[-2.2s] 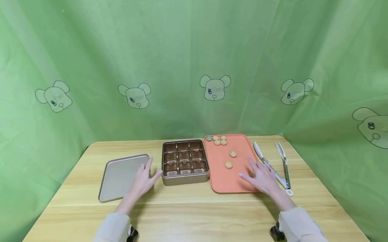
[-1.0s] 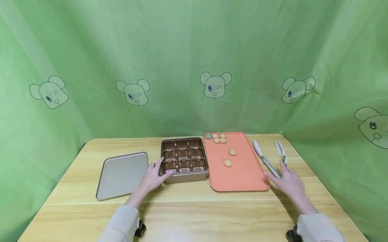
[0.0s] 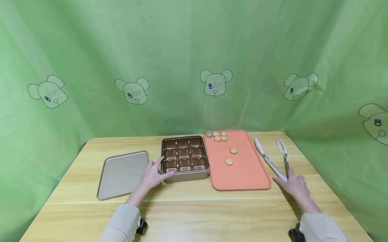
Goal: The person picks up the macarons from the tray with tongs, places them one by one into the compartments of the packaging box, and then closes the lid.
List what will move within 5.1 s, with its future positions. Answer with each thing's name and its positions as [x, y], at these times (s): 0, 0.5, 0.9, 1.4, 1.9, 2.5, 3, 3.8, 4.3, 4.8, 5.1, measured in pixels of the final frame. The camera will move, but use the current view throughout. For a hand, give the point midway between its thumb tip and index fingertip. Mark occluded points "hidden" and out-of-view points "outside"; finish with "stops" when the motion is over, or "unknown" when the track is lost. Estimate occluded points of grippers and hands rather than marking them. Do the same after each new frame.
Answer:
metal tongs with white tips: [277, 163] [277, 163] [277, 161] [278, 161] [278, 159] [279, 159] [278, 155] [268, 166] [263, 172] [261, 172] [259, 171]
right hand: [291, 170] [289, 167] [289, 167] [288, 168] [288, 167] [288, 165] [290, 160] [284, 170] [280, 175] [277, 174] [275, 173]

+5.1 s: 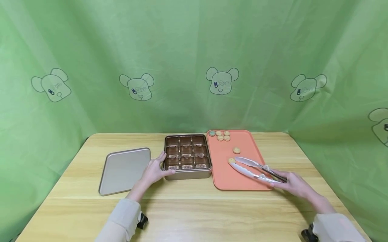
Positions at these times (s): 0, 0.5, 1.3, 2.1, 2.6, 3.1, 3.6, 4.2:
metal tongs with white tips: [263, 172] [263, 172] [260, 170] [245, 168] [239, 168] [238, 169] [242, 169] [250, 169]
tan macaron: [232, 161] [231, 160] [228, 156] [211, 158] [206, 159] [206, 161] [202, 166] [202, 166]
right hand: [279, 175] [279, 175] [277, 173] [262, 171] [257, 171] [256, 172] [259, 172] [267, 173]

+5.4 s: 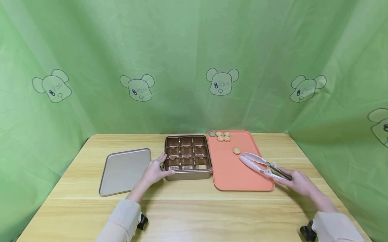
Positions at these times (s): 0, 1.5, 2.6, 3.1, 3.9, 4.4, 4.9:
metal tongs with white tips: [269, 168] [261, 163] [251, 162] [242, 161] [229, 163] [227, 162] [221, 166]
tan macaron: [236, 151] [235, 151] [222, 149] [212, 150] [199, 154] [197, 152] [189, 159]
right hand: [285, 172] [277, 166] [268, 166] [259, 166] [246, 165] [244, 165] [237, 168]

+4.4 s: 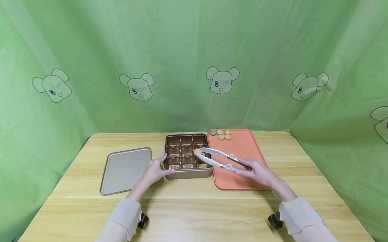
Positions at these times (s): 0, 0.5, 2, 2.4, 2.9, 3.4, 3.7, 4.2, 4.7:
metal tongs with white tips: [228, 161] [221, 165] [248, 150] [249, 151] [247, 149] [244, 148] [243, 147] [246, 151] [247, 155]
tan macaron: [197, 151] [190, 159] [189, 166] stops
right hand: [245, 164] [238, 167] [264, 154] [263, 155] [260, 152] [258, 150] [257, 151] [261, 155] [263, 160]

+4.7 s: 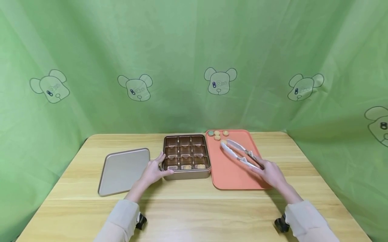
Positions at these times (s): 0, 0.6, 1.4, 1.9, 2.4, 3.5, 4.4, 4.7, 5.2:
metal tongs with white tips: [245, 155] [238, 159] [213, 162] [202, 165] [204, 166] [228, 157] [247, 154] [245, 152] [239, 152]
tan macaron: [223, 143] [213, 143] [185, 152] [173, 158] [172, 167] stops
right hand: [260, 160] [253, 163] [229, 166] [220, 168] [222, 168] [243, 163] [262, 159] [259, 158] [253, 156]

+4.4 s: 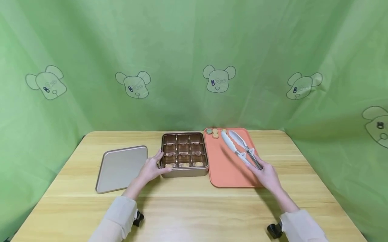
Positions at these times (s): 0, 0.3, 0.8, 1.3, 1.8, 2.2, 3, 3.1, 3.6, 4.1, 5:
metal tongs with white tips: [245, 152] [242, 150] [237, 150] [234, 149] [231, 146] [230, 146] [232, 147] [233, 148] [234, 149] [229, 154] [232, 153]
tan macaron: [215, 135] [215, 135] [215, 135] [215, 135] [215, 135] [216, 135] [215, 136] [214, 135] [212, 135] [202, 143] [197, 153]
right hand: [259, 158] [257, 156] [251, 154] [247, 152] [244, 149] [243, 150] [246, 151] [247, 151] [249, 152] [245, 156] [248, 156]

